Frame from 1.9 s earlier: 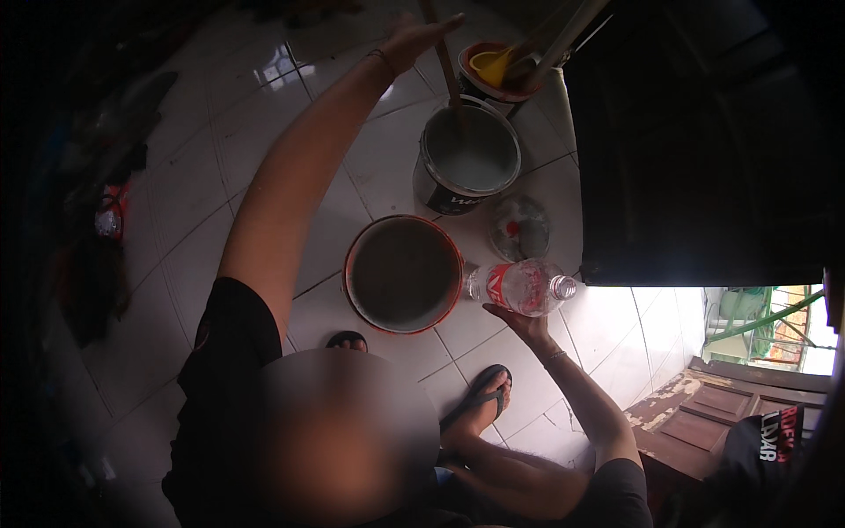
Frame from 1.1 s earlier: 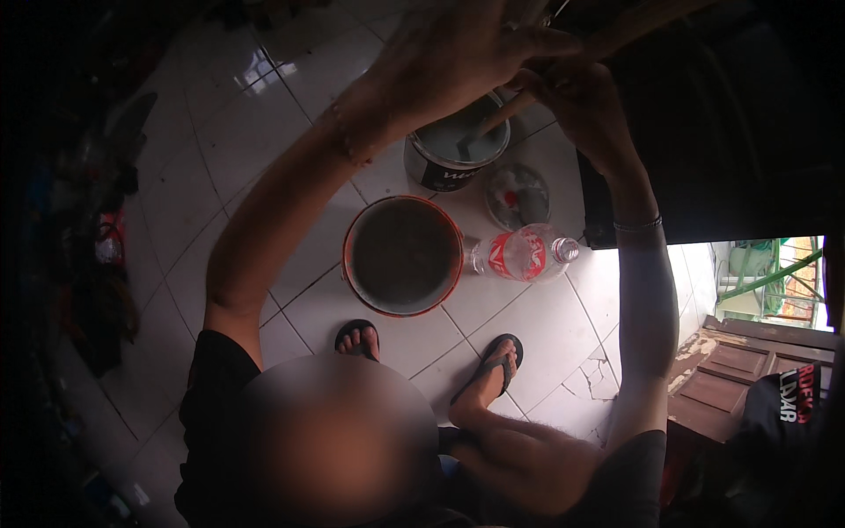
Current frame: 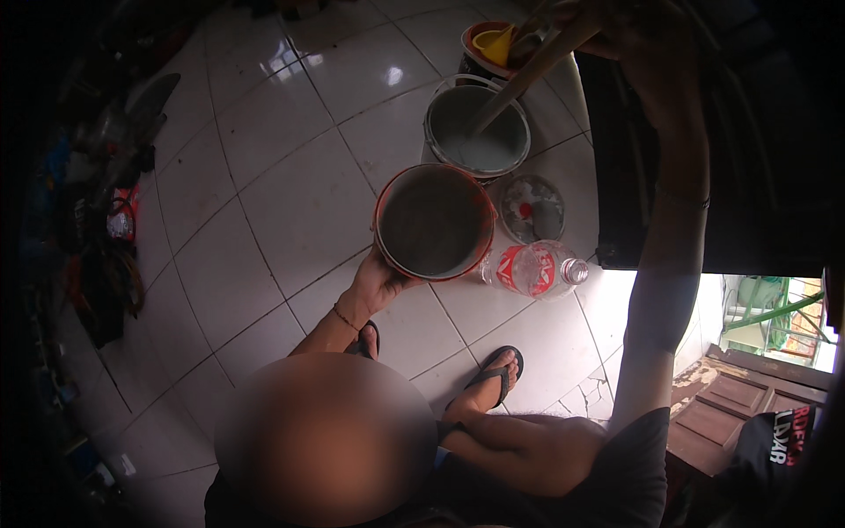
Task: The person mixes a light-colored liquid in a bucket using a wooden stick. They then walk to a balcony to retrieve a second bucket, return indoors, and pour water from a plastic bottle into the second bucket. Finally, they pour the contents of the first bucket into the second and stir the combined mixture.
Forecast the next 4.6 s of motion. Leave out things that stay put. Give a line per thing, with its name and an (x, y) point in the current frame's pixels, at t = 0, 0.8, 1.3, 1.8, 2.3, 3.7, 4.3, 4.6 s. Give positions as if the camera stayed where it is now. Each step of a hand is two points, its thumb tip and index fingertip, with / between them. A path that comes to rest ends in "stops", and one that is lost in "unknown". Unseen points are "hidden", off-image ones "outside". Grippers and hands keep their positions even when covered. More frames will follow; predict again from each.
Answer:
long wooden stick: (547, 59) (548, 73) (577, 73) (511, 133) (541, 214) (530, 244) (511, 206) (560, 204)
left hand: (379, 230)/(411, 231) (376, 229)/(412, 232) (335, 252)/(357, 259) (321, 265)/(322, 259) (336, 259)/(339, 241) (367, 250)/(367, 233) (380, 251)/(374, 230) (379, 258)/(374, 237)
right hand: (580, 1)/(574, 9) outside/(575, 7) outside (446, 162)/(439, 154) (503, 177)/(487, 222) (490, 203)/(472, 246) (476, 173)/(459, 215) (535, 165)/(508, 204)

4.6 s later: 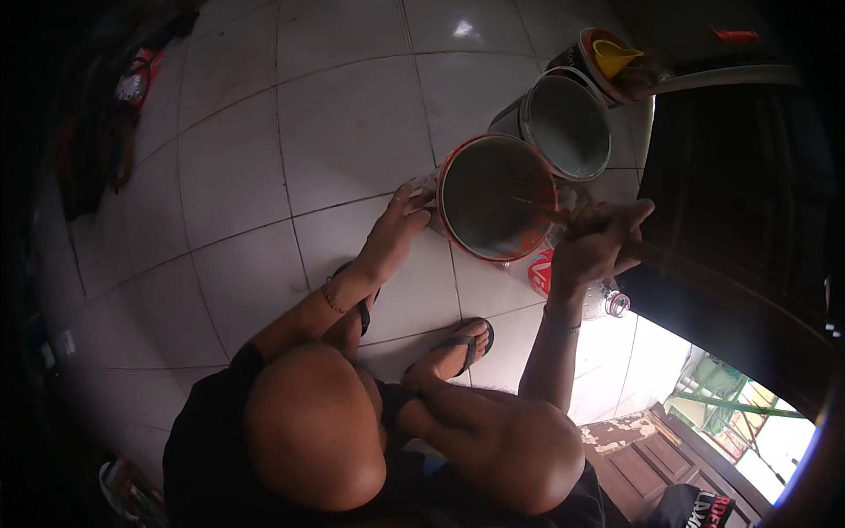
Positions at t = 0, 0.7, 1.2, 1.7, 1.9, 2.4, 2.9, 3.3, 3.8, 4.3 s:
long wooden stick: (639, 248) (613, 264) (617, 271) (608, 248) (636, 245) (633, 242) (647, 235) (624, 224) (628, 231) (641, 221)
left hand: (422, 211)/(417, 184) (426, 217)/(414, 189) (428, 218)/(416, 190) (431, 214)/(422, 179) (430, 181)/(432, 153) (449, 133)/(470, 127) (443, 131)/(477, 133) (440, 130)/(481, 138) (445, 130)/(480, 136) (448, 134)/(469, 131)
right hand: (636, 203)/(594, 224) (607, 216)/(557, 242) (609, 220)/(563, 243) (599, 203)/(556, 233) (633, 194)/(584, 216) (626, 187)/(581, 210) (646, 193)/(600, 208) (622, 183)/(572, 193) (626, 187)/(577, 199) (633, 175)/(582, 202)

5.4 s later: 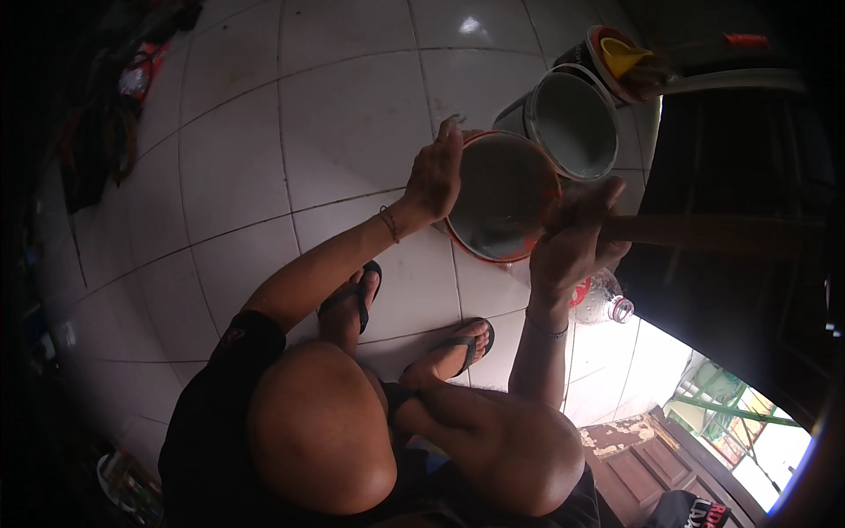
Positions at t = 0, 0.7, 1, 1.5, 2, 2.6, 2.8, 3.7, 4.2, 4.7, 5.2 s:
long wooden stick: (630, 228) (643, 213) (640, 239) (631, 242) (622, 237) (636, 229) (640, 242) (633, 232) (624, 226) (622, 231) (628, 236)
left hand: (454, 134)/(467, 127) (459, 146)/(466, 133) (459, 153)/(464, 131) (459, 147)/(469, 133) (458, 149)/(465, 132) (459, 155)/(463, 130) (457, 157)/(464, 129) (450, 136)/(453, 120) stops
right hand: (618, 179)/(573, 214) (627, 170)/(580, 198) (636, 190)/(593, 221) (625, 193)/(575, 225) (620, 195)/(566, 226) (635, 187)/(576, 204) (636, 195)/(585, 218) (628, 187)/(577, 216) (616, 180)/(565, 215) (619, 191)/(572, 217) (636, 199)/(575, 219)

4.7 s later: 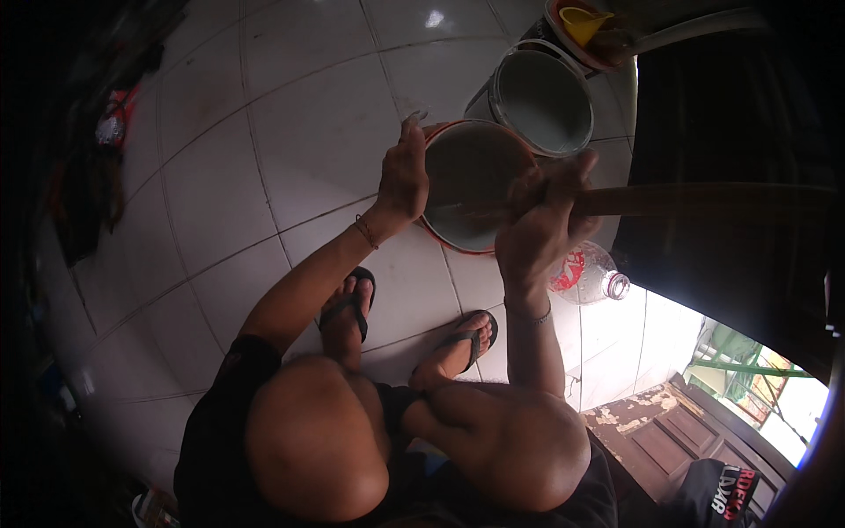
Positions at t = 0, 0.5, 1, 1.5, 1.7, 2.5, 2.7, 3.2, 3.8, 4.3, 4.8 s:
long wooden stick: (599, 202) (608, 207) (602, 199) (611, 213) (617, 235) (627, 209) (603, 205) (596, 190) (615, 198) (629, 216) (626, 230)
left hand: (414, 132)/(424, 119) (413, 130)/(425, 116) (417, 134)/(423, 118) (416, 131)/(422, 117) (416, 132)/(424, 119) (425, 135)/(428, 120) (425, 140)/(427, 121) stops
right hand: (590, 161)/(544, 196) (609, 165)/(549, 197) (591, 152)/(539, 178) (603, 165)/(552, 184) (611, 176)/(556, 206) (620, 159)/(568, 181) (591, 160)/(543, 197) (577, 143)/(538, 182) (609, 154)/(557, 183) (627, 170)/(573, 196) (613, 176)/(563, 210)

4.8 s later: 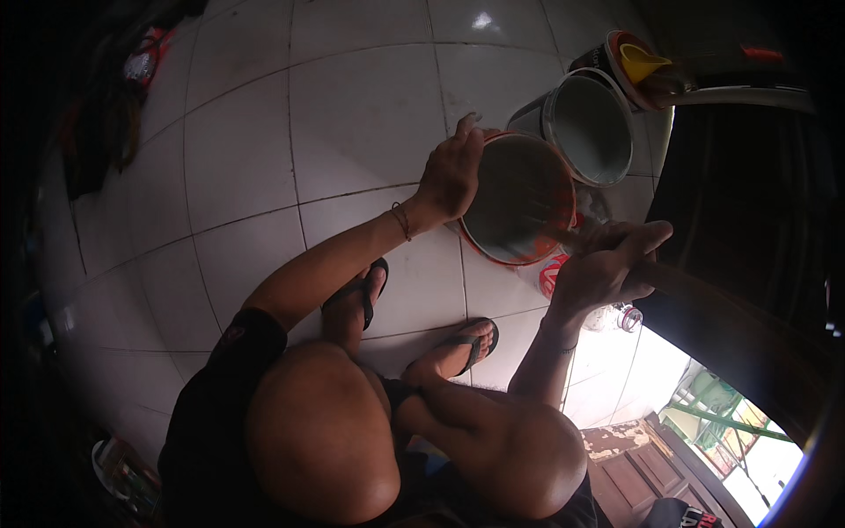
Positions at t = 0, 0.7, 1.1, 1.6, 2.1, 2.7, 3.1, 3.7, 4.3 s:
long wooden stick: (657, 275) (649, 248) (643, 254) (654, 251) (663, 254) (644, 248) (647, 259) (651, 284) (663, 293)
right hand: (658, 224)/(605, 243) (653, 203)/(601, 216) (638, 205)/(587, 223) (659, 211)/(601, 220) (669, 208)/(621, 224) (649, 208)/(600, 231) (658, 220)/(598, 238) (764, 315)/(704, 331) (790, 351)/(747, 364)

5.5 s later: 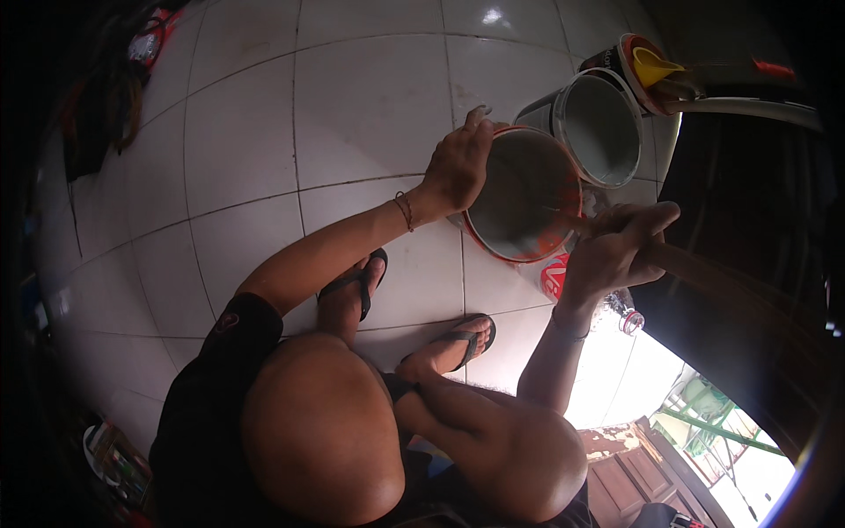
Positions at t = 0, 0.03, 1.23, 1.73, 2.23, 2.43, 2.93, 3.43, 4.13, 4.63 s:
long wooden stick: (664, 256) (663, 252) (661, 268) (670, 284) (669, 282) (669, 282) (671, 218) (671, 224) (604, 87) (651, 124)
left hand: (488, 142)/(496, 126) (487, 144)/(494, 128) (488, 136)/(495, 122) (485, 124)/(501, 126) (485, 122)/(504, 126) (487, 129)/(502, 125) (488, 131)/(501, 121) (494, 133)/(493, 101) (636, 172)/(586, 151) (685, 187)/(618, 176)
right hand: (671, 204)/(617, 221) (665, 203)/(612, 224) (728, 256)/(676, 272) (791, 344)/(747, 368) unknown

